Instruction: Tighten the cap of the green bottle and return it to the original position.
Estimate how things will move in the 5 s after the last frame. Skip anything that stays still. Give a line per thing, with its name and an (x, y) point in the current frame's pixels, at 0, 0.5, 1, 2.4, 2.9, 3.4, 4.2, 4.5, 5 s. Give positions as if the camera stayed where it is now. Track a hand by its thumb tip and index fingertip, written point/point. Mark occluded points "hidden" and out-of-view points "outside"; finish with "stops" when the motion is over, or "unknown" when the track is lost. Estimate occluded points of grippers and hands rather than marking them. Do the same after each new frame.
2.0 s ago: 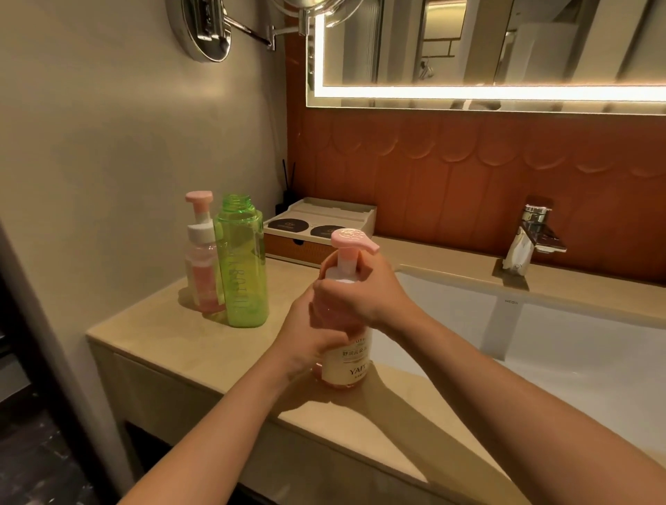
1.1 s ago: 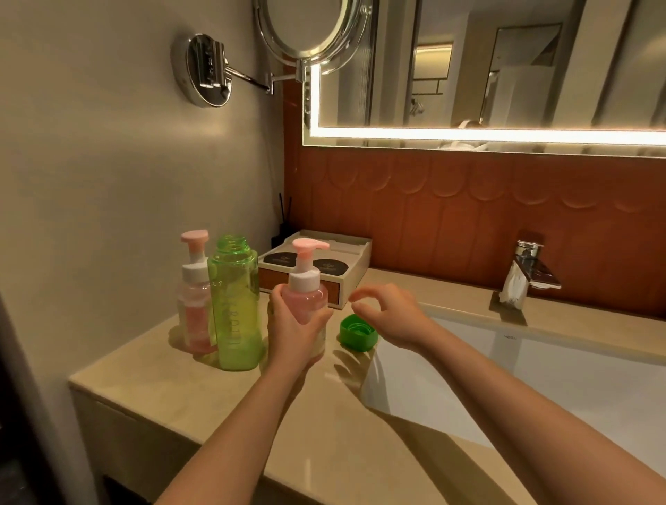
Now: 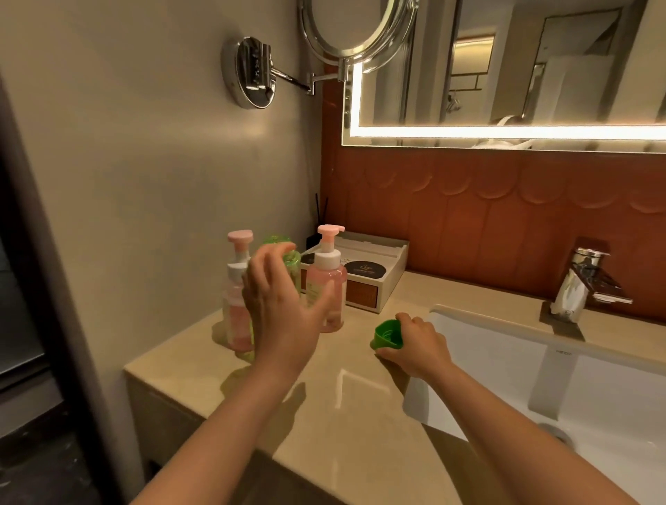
tall green translucent bottle: (285, 267) (283, 314) (343, 342) (362, 352) stops
green bottle cap: (388, 335) (413, 307) (411, 279) (352, 262) (369, 267) (351, 262) (357, 263) (365, 276) (369, 274)
left hand: (330, 278)/(292, 245) (315, 259)/(265, 234) (374, 291)/(344, 266) (399, 301)/(363, 265) (398, 301)/(366, 266) (393, 300)/(368, 268) (390, 303)/(366, 272) (389, 291)/(372, 266) (391, 305)/(372, 271)
right hand: (374, 346)/(394, 316) (394, 312)/(412, 287) (396, 273)/(411, 250) (319, 255)/(352, 236) (346, 252)/(337, 241) (322, 253)/(370, 254) (322, 259)/(355, 246) (314, 242)/(336, 217) (325, 269)/(363, 258)

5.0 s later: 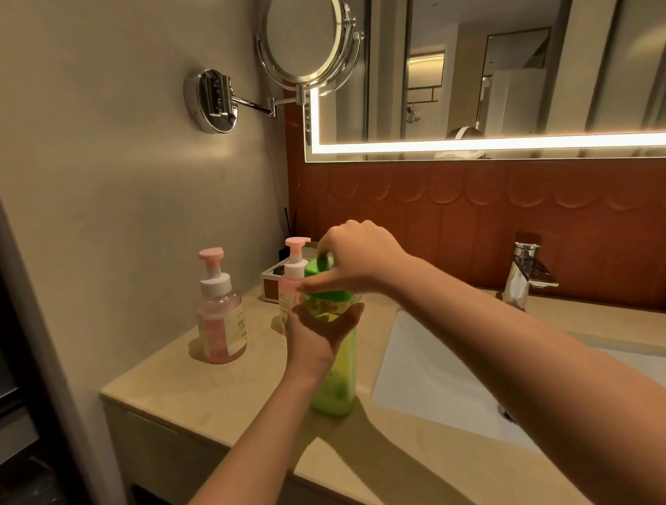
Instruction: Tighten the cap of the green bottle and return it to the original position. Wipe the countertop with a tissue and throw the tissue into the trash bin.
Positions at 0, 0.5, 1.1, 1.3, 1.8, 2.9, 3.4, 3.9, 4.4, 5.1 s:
tall green translucent bottle: (336, 349) (337, 354) (342, 352) (344, 350) (314, 346) (269, 302) (278, 315) stops
green bottle cap: (327, 278) (333, 279) (325, 273) (330, 272) (305, 276) (266, 251) stops
left hand: (353, 305)/(334, 276) (367, 306)/(341, 276) (364, 304)/(336, 274) (336, 291)/(330, 272) (332, 309)/(298, 275) (295, 295)/(247, 267) (507, 440)/(500, 420) outside outside outside
right hand: (290, 277)/(324, 265) (318, 291)/(301, 262) (296, 269)/(347, 276) (299, 268)/(352, 273) (287, 281)/(306, 265) (324, 289)/(325, 290) (510, 435)/(495, 423) outside outside outside

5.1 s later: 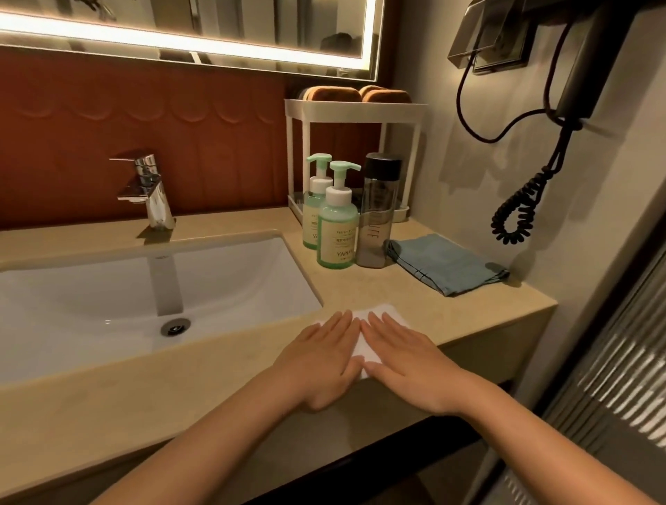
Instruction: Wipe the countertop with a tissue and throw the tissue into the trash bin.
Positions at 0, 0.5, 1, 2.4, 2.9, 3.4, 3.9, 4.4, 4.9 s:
white tissue: (366, 335) (335, 339) (354, 286) (288, 368) outside outside outside outside outside
left hand: (362, 353)/(362, 312) (332, 357)/(330, 318) (352, 298)/(348, 275) (301, 374)/(293, 333) outside outside outside outside outside
right hand: (362, 358)/(358, 314) (335, 351)/(340, 313) (354, 296)/(359, 273) (299, 371)/(296, 329) outside/(11, 375) outside outside outside outside

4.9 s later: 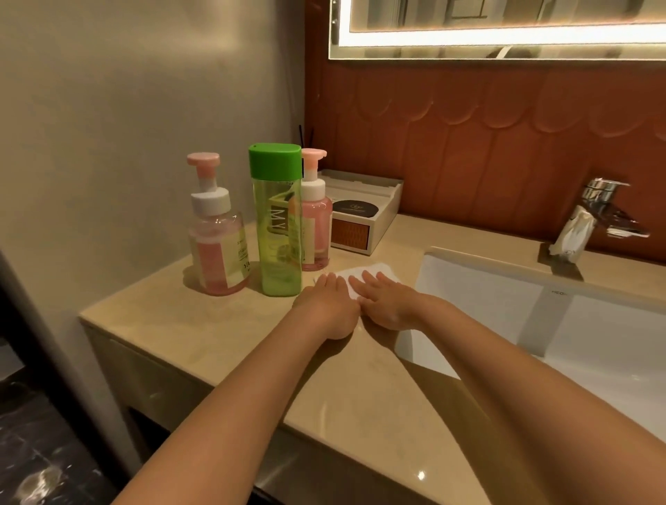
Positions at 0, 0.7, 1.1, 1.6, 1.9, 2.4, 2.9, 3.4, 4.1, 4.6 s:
white tissue: (352, 281) (255, 329) (263, 293) (298, 345) (383, 434) outside hidden hidden hidden hidden
left hand: (355, 297)/(341, 271) (247, 350)/(244, 311) (255, 310)/(253, 283) (293, 358)/(291, 318) (413, 482)/(376, 378) outside unknown
right hand: (351, 298)/(347, 274) (251, 352)/(251, 314) (259, 316)/(261, 284) (302, 364)/(295, 324) (393, 463)/(373, 390) outside unknown

